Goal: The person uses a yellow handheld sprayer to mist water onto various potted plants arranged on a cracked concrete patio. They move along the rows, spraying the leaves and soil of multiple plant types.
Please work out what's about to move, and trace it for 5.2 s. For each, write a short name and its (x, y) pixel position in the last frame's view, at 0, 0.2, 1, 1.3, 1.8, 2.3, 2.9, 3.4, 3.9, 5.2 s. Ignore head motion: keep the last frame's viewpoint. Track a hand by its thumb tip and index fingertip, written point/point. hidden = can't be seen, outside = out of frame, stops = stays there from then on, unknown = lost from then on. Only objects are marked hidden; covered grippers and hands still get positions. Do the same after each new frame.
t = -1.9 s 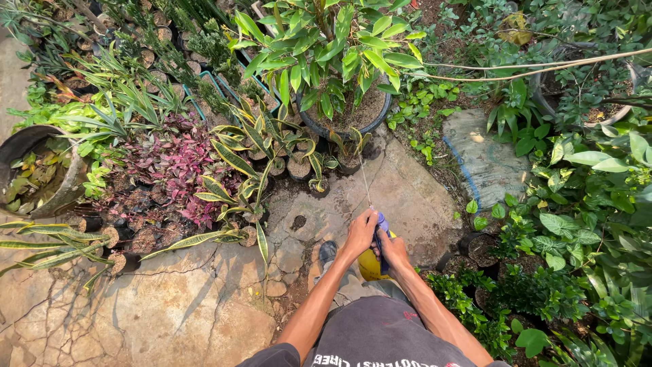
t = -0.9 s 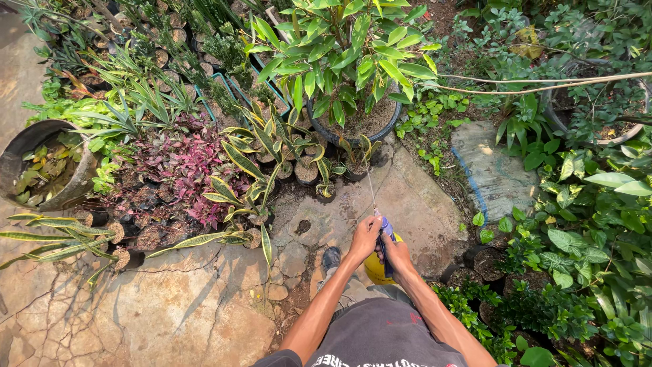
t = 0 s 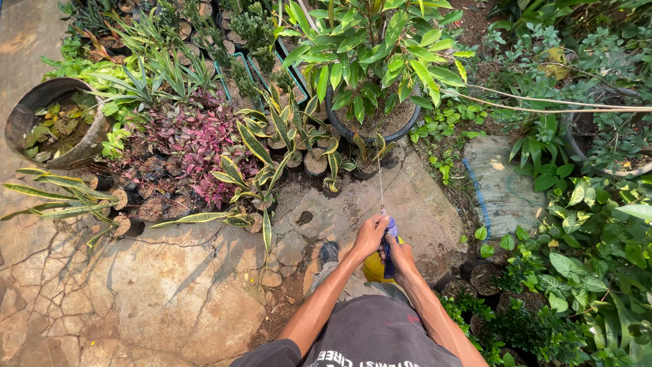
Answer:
yellow handheld sprayer with purple top: (384, 255) (384, 256) (358, 266) (333, 268) (299, 261) (309, 245) (348, 206) (355, 201) (344, 206) (334, 205)
left hand: (386, 218)/(386, 221) (387, 218)/(386, 216) (339, 237)/(344, 244) (306, 243)/(313, 250) (269, 241)/(278, 247) (278, 225)/(287, 230) (322, 193)/(325, 195) (331, 182)/(332, 187) (308, 175)/(311, 180) (301, 174)/(310, 186)
right hand: (387, 235)/(380, 246) (387, 237)/(381, 246) (352, 251)/(352, 262) (323, 252)/(327, 263) (290, 246)/(298, 258) (299, 231)/(307, 242) (339, 200)/(344, 207) (346, 193)/(352, 203) (338, 196)/(345, 206) (324, 194)/(332, 207)

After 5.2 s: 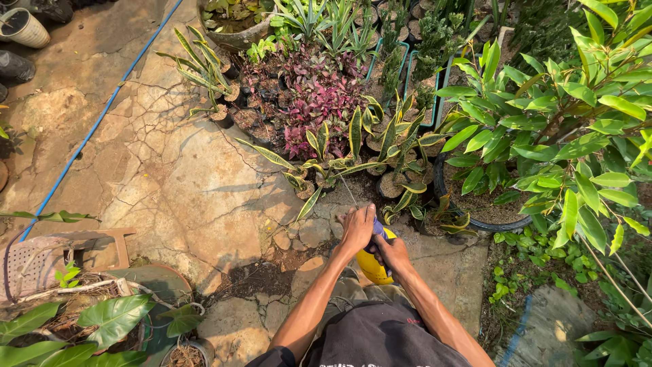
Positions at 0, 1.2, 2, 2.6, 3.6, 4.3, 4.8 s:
yellow handheld sprayer with purple top: (376, 252) (379, 244) (388, 244) (372, 268) (234, 236) (165, 143) (117, 84)
left hand: (372, 205)/(370, 218) (375, 191)/(378, 203) (385, 205)/(382, 212) (360, 230)/(362, 234) (208, 207)/(214, 209) (141, 110)/(149, 117) (98, 49)/(109, 56)
right hand: (376, 234)/(374, 250) (380, 232)/(379, 249) (387, 236)/(382, 250) (372, 254)/(369, 269) (243, 221)/(245, 235) (178, 139)/(176, 150) (134, 85)/(131, 95)

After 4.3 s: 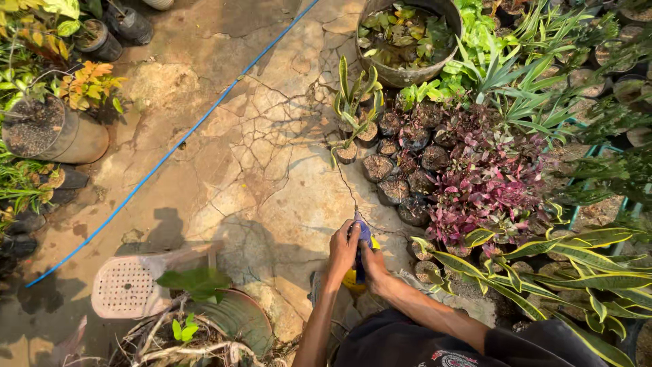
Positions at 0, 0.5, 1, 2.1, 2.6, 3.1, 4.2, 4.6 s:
yellow handheld sprayer with purple top: (360, 256) (311, 157) (274, 92) outside outside outside outside outside
left hand: (358, 224)/(356, 226) (312, 119)/(315, 124) (282, 43)/(286, 51) outside outside outside outside outside
right hand: (363, 241)/(355, 252) (320, 153)/(311, 162) (295, 90)/(288, 99) outside outside outside outside outside

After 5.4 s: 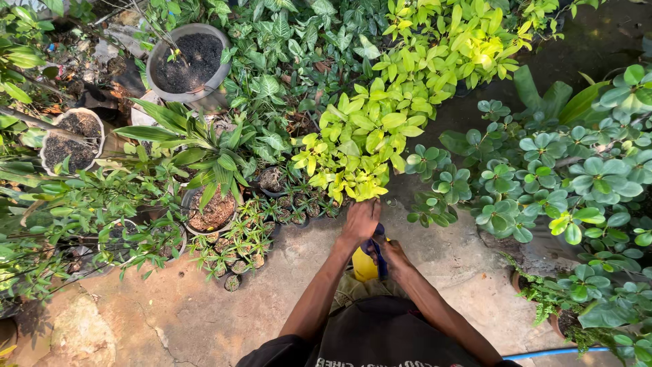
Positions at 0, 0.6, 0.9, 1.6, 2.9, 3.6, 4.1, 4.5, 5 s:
yellow handheld sprayer with purple top: (372, 255) (369, 262) (374, 273) (378, 274) (375, 274) (373, 266) (357, 258) (358, 249) (373, 241)
left hand: (376, 205)/(375, 205) (374, 206)/(374, 207) (378, 227)/(376, 224) (383, 233)/(382, 226) (374, 236)/(369, 232) (384, 230)/(379, 227) (364, 220)/(363, 227) (372, 214)/(370, 216) (384, 203)/(381, 209)
right hand: (374, 234)/(371, 246) (372, 246)/(372, 257) (376, 253)/(374, 264) (381, 250)/(378, 264) (377, 249)/(375, 263) (382, 243)/(376, 253) (365, 236)/(358, 246) (370, 229)/(361, 239) (381, 221)/(374, 229)

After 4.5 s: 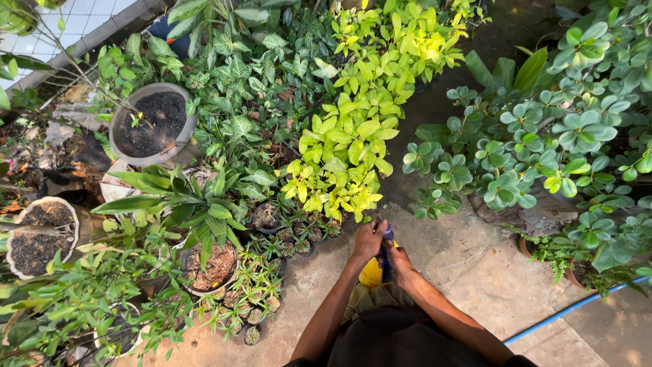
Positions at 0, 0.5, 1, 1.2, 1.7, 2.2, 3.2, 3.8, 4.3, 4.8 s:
yellow handheld sprayer with purple top: (380, 260) (392, 248) (397, 242) (390, 241) (380, 249) (375, 246) (380, 243) (383, 247) stops
left hand: (385, 222)/(382, 225) (394, 208)/(390, 214) (401, 202)/(400, 209) (397, 186)/(394, 196) (398, 201)/(398, 205) (387, 201)/(381, 209) (385, 183)/(385, 180) (391, 196)/(389, 201) (391, 208)/(391, 199) (384, 210)/(385, 211)
right hand: (385, 237)/(379, 249) (393, 226)/(389, 236) (397, 220)/(392, 232) (390, 221)/(385, 234) (390, 227)/(382, 236) (382, 225)/(374, 234) (386, 224)/(379, 236) (389, 223)/(383, 236) (392, 225)/(385, 238) (385, 230)/(378, 238)

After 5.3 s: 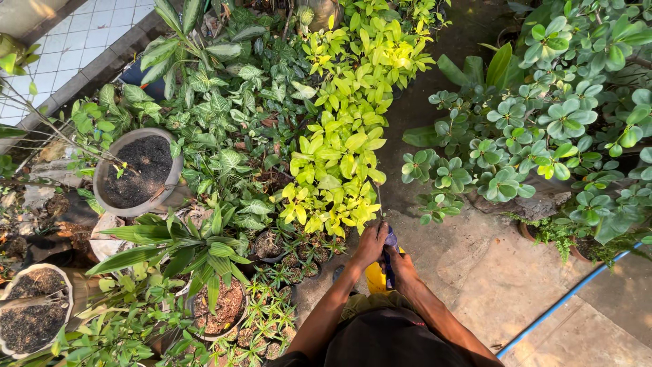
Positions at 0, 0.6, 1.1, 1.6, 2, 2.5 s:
yellow handheld sprayer with purple top: (384, 265) (379, 263) (384, 256) stops
left hand: (386, 225)/(385, 229) (379, 222)/(378, 227) (382, 217)/(382, 224) (378, 215)/(378, 219) (374, 216)/(372, 217) (373, 220)/(373, 220)
right hand: (387, 246)/(382, 255) (381, 243)/(377, 255) (383, 238)/(377, 251) (381, 234)/(375, 250) (379, 237)/(373, 250) (380, 242)/(374, 253)

